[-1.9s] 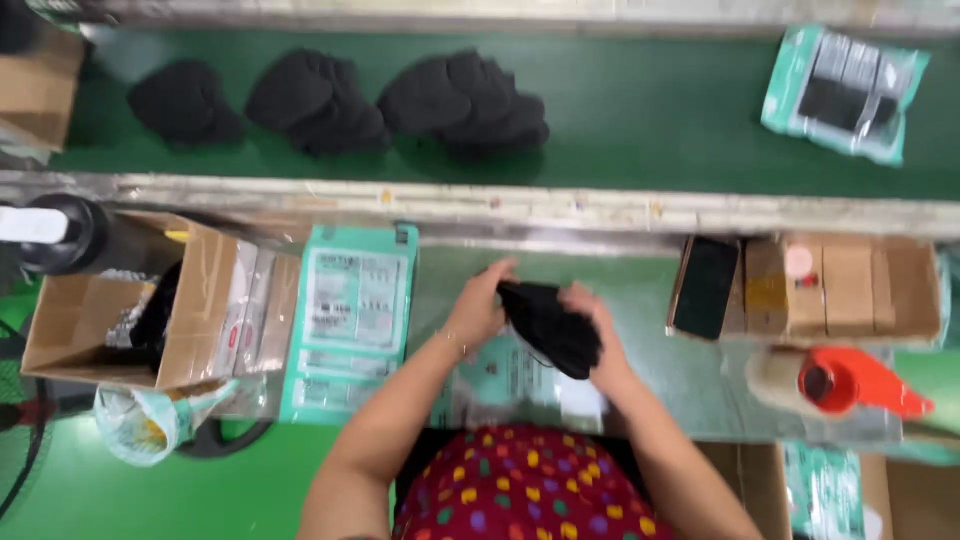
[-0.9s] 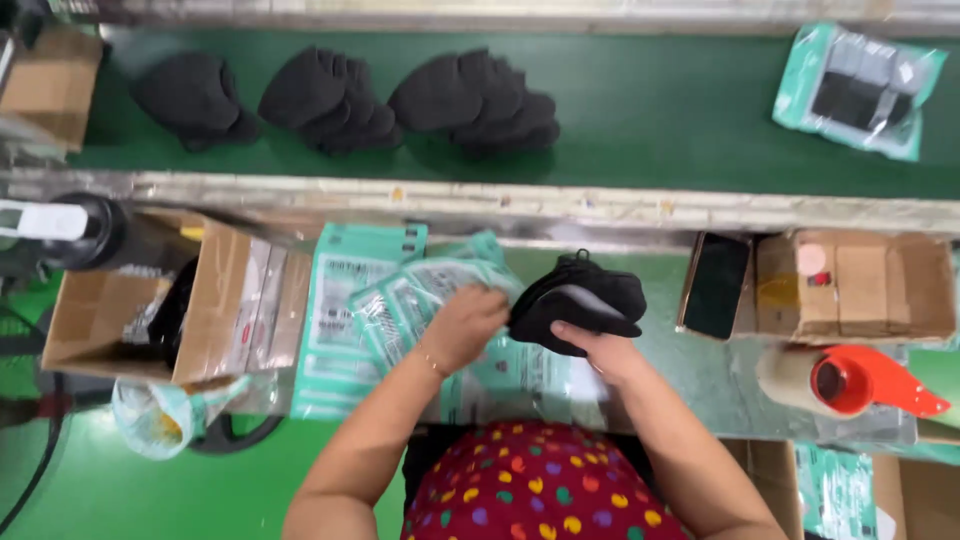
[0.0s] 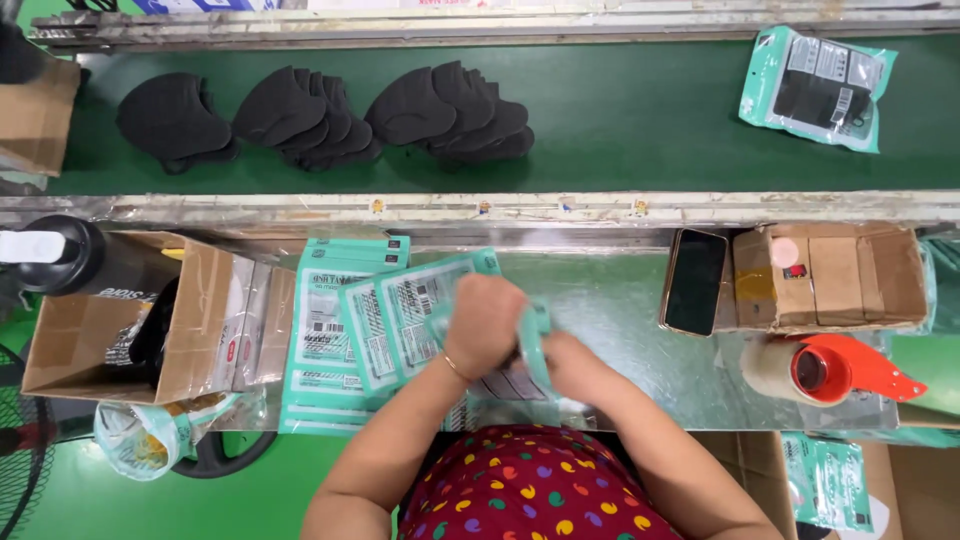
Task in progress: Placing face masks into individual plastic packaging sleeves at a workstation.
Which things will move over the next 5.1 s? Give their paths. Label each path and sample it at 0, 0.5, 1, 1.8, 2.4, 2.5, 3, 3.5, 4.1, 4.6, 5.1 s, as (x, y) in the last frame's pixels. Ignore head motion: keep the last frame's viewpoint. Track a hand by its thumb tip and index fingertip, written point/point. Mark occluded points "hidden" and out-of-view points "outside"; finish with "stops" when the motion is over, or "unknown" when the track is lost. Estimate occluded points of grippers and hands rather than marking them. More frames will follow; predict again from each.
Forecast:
stack of black face masks: (510, 368) (517, 371) (677, 211) (882, 132) stops
stack of black face masks: (449, 112) (449, 112) (449, 112) (590, 323) (619, 323) (621, 322) (622, 321) (606, 318) (548, 321) (567, 291) (516, 322)
teal plastic mask sleeve: (495, 353) (520, 364) (664, 219) (873, 117) stops
teal plastic mask sleeve: (413, 307) (413, 307) (413, 307) (413, 307) (545, 245) (545, 247) (391, 307) (338, 351) (347, 333) (441, 303) (468, 361)
left hand: (522, 306)/(517, 303) (538, 326)/(531, 322) (501, 182)/(470, 139) (560, 337)/(573, 269) (539, 264)/(535, 234) (534, 254)/(536, 235) (367, 358)/(373, 347) (375, 389)/(336, 355) (365, 286)/(354, 280) (477, 341)/(486, 335) (483, 300)/(480, 300)
right hand: (532, 374)/(525, 365) (546, 335)/(545, 329) (660, 288)/(651, 279) (575, 354)/(585, 301) (597, 341)/(604, 323) (599, 340)/(604, 327) (601, 339)/(610, 325) (595, 339)/(600, 322) (559, 346)/(551, 325) (542, 318)/(543, 303) (523, 357)/(517, 325)

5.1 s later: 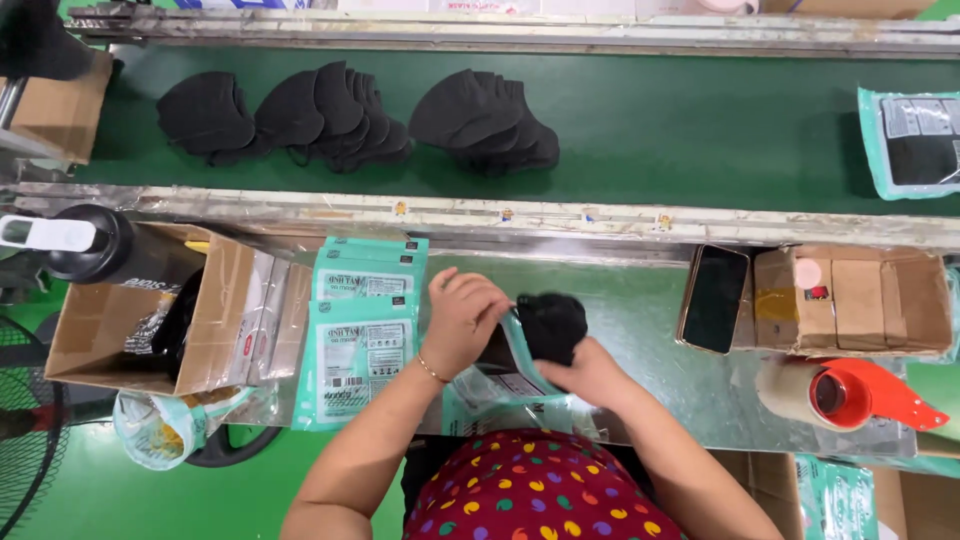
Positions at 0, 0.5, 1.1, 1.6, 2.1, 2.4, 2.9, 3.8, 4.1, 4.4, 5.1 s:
stack of black face masks: (540, 328) (504, 351) (523, 367) (526, 365) (652, 226) (943, 141) stops
stack of black face masks: (483, 121) (483, 121) (483, 121) (483, 121) (483, 121) (484, 124) (555, 328) (550, 326) (564, 346) (551, 347) (528, 358)
teal plastic mask sleeve: (495, 364) (504, 344) (529, 360) (533, 358) (648, 236) (933, 126) stops
teal plastic mask sleeve: (363, 357) (363, 357) (363, 357) (363, 357) (363, 357) (363, 357) (363, 357) (353, 361) (353, 362) (399, 327) (489, 412)
left hand: (507, 305)/(505, 305) (515, 293)/(507, 293) (546, 335)/(534, 325) (547, 329)/(530, 325) (522, 198)/(497, 155) (501, 165)/(502, 142) (543, 364)/(530, 273) (375, 316)/(359, 312) (375, 316)/(360, 314) (436, 335)/(437, 324) (503, 328)/(500, 318)
right hand: (542, 363)/(537, 332) (541, 363)/(539, 347) (550, 341)/(546, 329) (549, 340)/(547, 329) (660, 293)/(653, 282) (613, 327)/(629, 295) (547, 360)/(591, 282) (564, 347)/(567, 326) (568, 343)/(574, 321) (541, 376)/(532, 332) (522, 387)/(516, 353)

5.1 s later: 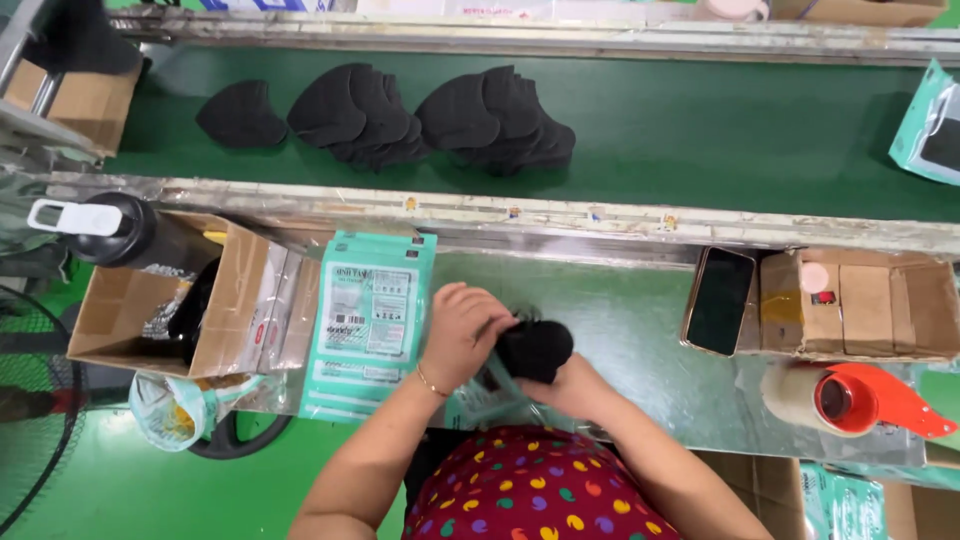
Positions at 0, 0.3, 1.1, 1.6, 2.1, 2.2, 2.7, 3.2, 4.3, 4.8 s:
stack of black face masks: (530, 349) (544, 333) (507, 368) (519, 370) (519, 353) (515, 349) outside stops
stack of black face masks: (494, 118) (494, 118) (494, 118) (494, 118) (494, 118) (494, 118) (480, 109) (551, 309) (557, 334) (566, 313)
teal plastic mask sleeve: (483, 382) (497, 373) (518, 361) (524, 363) (526, 348) (524, 338) outside stops
teal plastic mask sleeve: (370, 305) (370, 305) (370, 305) (370, 305) (370, 305) (370, 305) (370, 305) (370, 305) (379, 308) (462, 294)
left hand: (505, 320)/(502, 309) (503, 313)/(495, 311) (525, 321)/(515, 317) (535, 334)/(533, 328) (525, 314)/(518, 314) (520, 307)/(515, 308) (521, 155)/(505, 111) (535, 345)/(520, 262) (408, 281)/(404, 276) (514, 346)/(525, 330)
right hand: (524, 380)/(519, 347) (536, 362)/(532, 337) (550, 355)/(550, 329) (545, 339)/(542, 334) (555, 345)/(565, 343) (561, 345)/(571, 342) (605, 324)/(606, 298) (562, 346)/(584, 282) (560, 355)/(549, 335) (540, 351)/(540, 328)

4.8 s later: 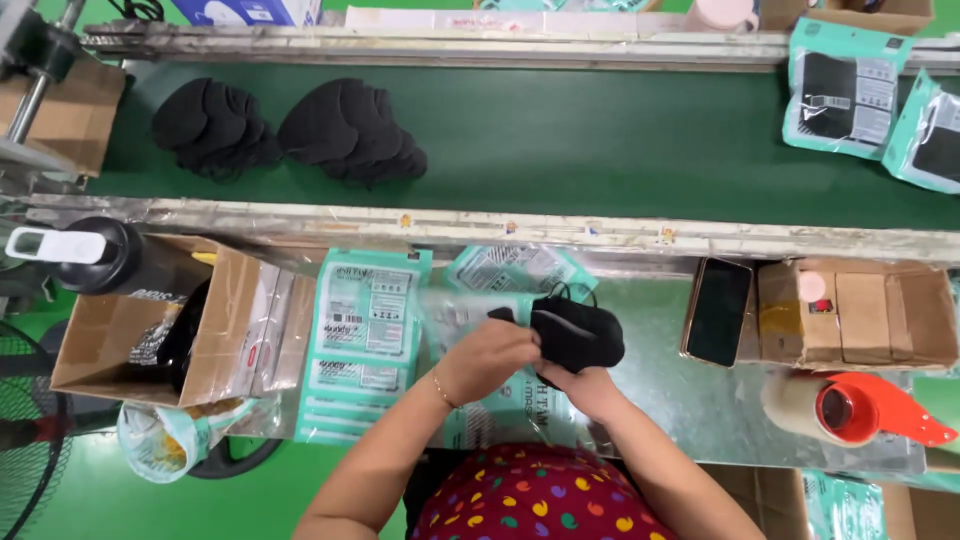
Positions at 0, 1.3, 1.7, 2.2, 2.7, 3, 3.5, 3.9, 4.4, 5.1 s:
stack of black face masks: (570, 332) (565, 403) (571, 398) (585, 354) (914, 162) stops
stack of black face masks: (351, 131) (351, 131) (351, 131) (351, 131) (351, 131) (351, 131) (351, 131) (351, 131) (499, 155) (544, 382)
teal plastic mask sleeve: (477, 330) (552, 395) (560, 390) (589, 360) (902, 140) stops
teal plastic mask sleeve: (519, 273) (519, 273) (519, 273) (519, 273) (542, 300) (515, 331) (364, 323) (379, 337) stops
left hand: (518, 366)/(529, 350) (551, 355)/(547, 348) (550, 350)/(542, 344) (520, 312)/(520, 299) (544, 354)/(532, 334) (494, 302)/(477, 275) (329, 333)/(312, 328) (416, 258)/(385, 224) (513, 201)/(531, 189) (519, 369)/(526, 325)
right hand: (542, 368)/(541, 344) (552, 362)/(552, 347) (554, 356)/(550, 346) (622, 342)/(624, 340) (566, 348)/(571, 321) (553, 369)/(549, 349) (558, 361)/(559, 334) (555, 361)/(557, 338) (578, 342)/(599, 306) (551, 372)/(549, 337)

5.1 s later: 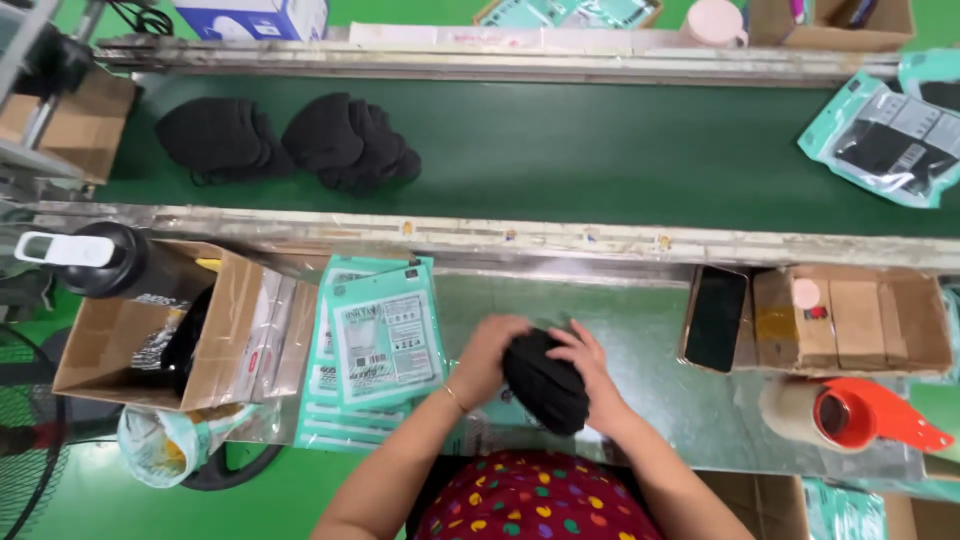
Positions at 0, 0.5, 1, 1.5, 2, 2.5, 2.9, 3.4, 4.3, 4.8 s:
stack of black face masks: (545, 380) (556, 356) (579, 323) (547, 363) (517, 389) (520, 396) (528, 392) (515, 373) (757, 125) (757, 125)
stack of black face masks: (350, 141) (350, 141) (350, 141) (350, 141) (350, 141) (350, 141) (350, 141) (350, 141) (578, 325) (538, 371)
teal plastic mask sleeve: (386, 334) (385, 332) (484, 318) (500, 382) (515, 375) (532, 388) (538, 387) (526, 369) (774, 119) (774, 119)
left hand: (519, 366)/(528, 323) (386, 288)/(373, 285) (488, 364)/(500, 352) (510, 336)/(504, 328) (521, 335)/(521, 335) (538, 356)/(535, 348) (540, 352)/(536, 346) (522, 329)/(514, 328) (542, 340)/(544, 288) (508, 357)/(514, 318)
right hand: (551, 371)/(550, 336) (568, 370)/(564, 348) (557, 356)/(561, 325) (529, 389)/(520, 362) (522, 391)/(513, 376) (545, 361)/(547, 328) (546, 358)/(543, 344) (553, 354)/(562, 351) (574, 337)/(579, 294) (541, 371)/(546, 329)

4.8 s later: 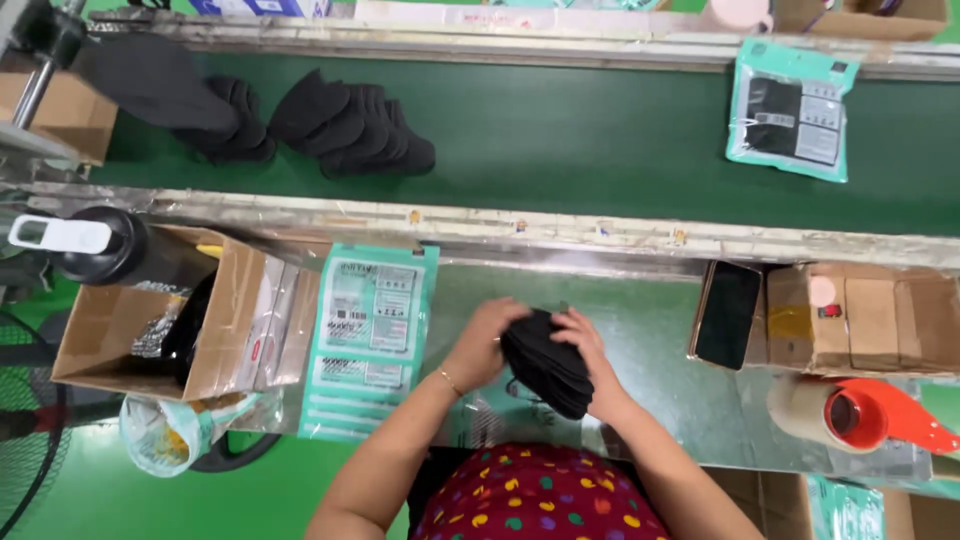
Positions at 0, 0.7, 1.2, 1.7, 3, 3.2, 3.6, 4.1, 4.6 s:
stack of black face masks: (547, 361) (559, 340) (595, 314) (556, 327) (672, 234) (850, 168) stops
stack of black face masks: (351, 125) (351, 125) (351, 125) (351, 125) (351, 125) (363, 114) (567, 266) (575, 343) (571, 353)
teal plastic mask sleeve: (372, 316) (375, 306) (483, 318) (510, 369) (667, 234) (844, 153) stops
left hand: (516, 346)/(523, 308) (397, 260)/(386, 256) (496, 355)/(514, 342) (501, 308)/(495, 306) (456, 206)/(425, 169) (405, 157)/(340, 99) (515, 281)/(548, 261) (547, 369)/(527, 293) (541, 358)/(548, 341)
right hand: (550, 361)/(556, 319) (567, 352)/(570, 335) (560, 337)/(566, 311) (546, 352)/(543, 331) (661, 306)/(650, 301) (627, 330)/(620, 318) (594, 311)/(619, 271) (576, 345)/(578, 329) (571, 414)/(579, 347)

